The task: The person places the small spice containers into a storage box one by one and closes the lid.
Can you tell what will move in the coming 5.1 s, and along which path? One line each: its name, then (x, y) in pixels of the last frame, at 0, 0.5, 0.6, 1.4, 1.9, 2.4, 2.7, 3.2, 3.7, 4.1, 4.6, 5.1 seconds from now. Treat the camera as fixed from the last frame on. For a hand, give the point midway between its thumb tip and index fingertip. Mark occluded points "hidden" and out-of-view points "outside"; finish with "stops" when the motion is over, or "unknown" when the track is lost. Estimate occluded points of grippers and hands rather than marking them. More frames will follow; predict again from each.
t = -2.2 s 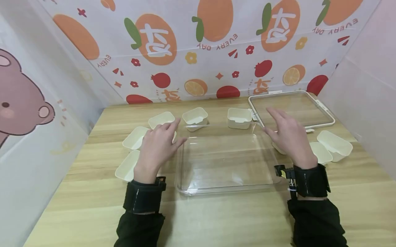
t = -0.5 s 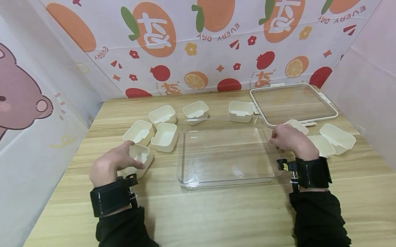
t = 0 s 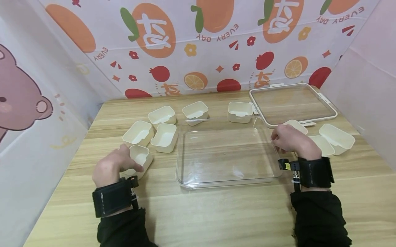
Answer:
small cream plastic container: (139, 160) (126, 145) (124, 142) (198, 124) (200, 130) stops
left hand: (123, 164) (112, 151) (109, 144) (181, 127) (186, 131) (184, 132) (183, 131) (180, 123) (143, 119) (132, 129) (128, 134) (128, 140)

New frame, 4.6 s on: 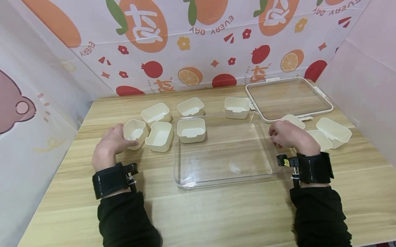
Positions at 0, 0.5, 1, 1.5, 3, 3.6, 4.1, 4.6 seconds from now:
small cream plastic container: (134, 134) (134, 134) (133, 133) (127, 115) (193, 100) (216, 109) (223, 114) (227, 119)
left hand: (120, 135) (120, 140) (119, 141) (111, 121) (172, 103) (195, 111) (203, 114) (208, 120)

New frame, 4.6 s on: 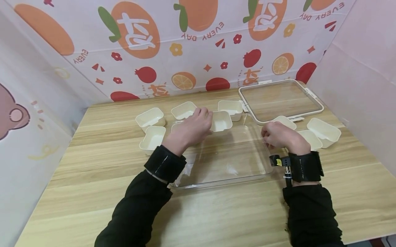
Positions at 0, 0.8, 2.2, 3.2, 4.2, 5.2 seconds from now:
small cream plastic container: (219, 122) (214, 130) stops
small cream plastic container: (152, 139) (152, 139) (152, 139) (153, 143) (138, 144) (141, 146)
left hand: (201, 123) (195, 129) (141, 120) (147, 131) (118, 141) (125, 147)

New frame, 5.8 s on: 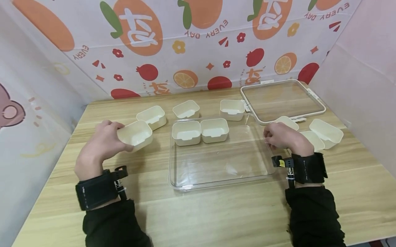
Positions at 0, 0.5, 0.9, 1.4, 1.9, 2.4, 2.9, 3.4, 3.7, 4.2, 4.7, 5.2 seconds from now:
small cream plastic container: (135, 136) (149, 116) (173, 115) (201, 107) (222, 103) (240, 109) (247, 111) (248, 117) (245, 123) (242, 127) stops
left hand: (119, 139) (133, 124) (156, 119) (183, 113) (200, 105) (219, 110) (227, 114) (229, 121) (226, 127) (224, 130) stops

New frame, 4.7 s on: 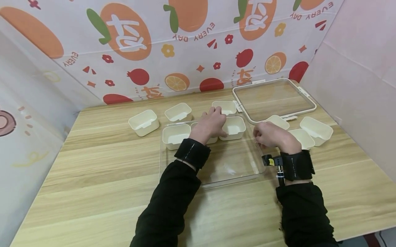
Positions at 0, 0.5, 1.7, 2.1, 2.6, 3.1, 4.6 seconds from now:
left hand: (214, 130) (215, 131) (150, 107) (138, 112) (136, 114) (132, 119) (127, 122)

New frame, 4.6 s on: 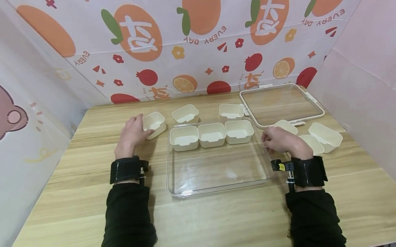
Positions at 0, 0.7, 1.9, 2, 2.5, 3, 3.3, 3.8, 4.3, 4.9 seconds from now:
small cream plastic container: (153, 125) (149, 123) (159, 126) (161, 127) (171, 134) (187, 141) (192, 146) (193, 151) (190, 155) (189, 156)
left hand: (135, 122) (131, 123) (143, 127) (144, 128) (154, 135) (168, 144) (172, 148) (172, 152) (168, 156) (167, 156)

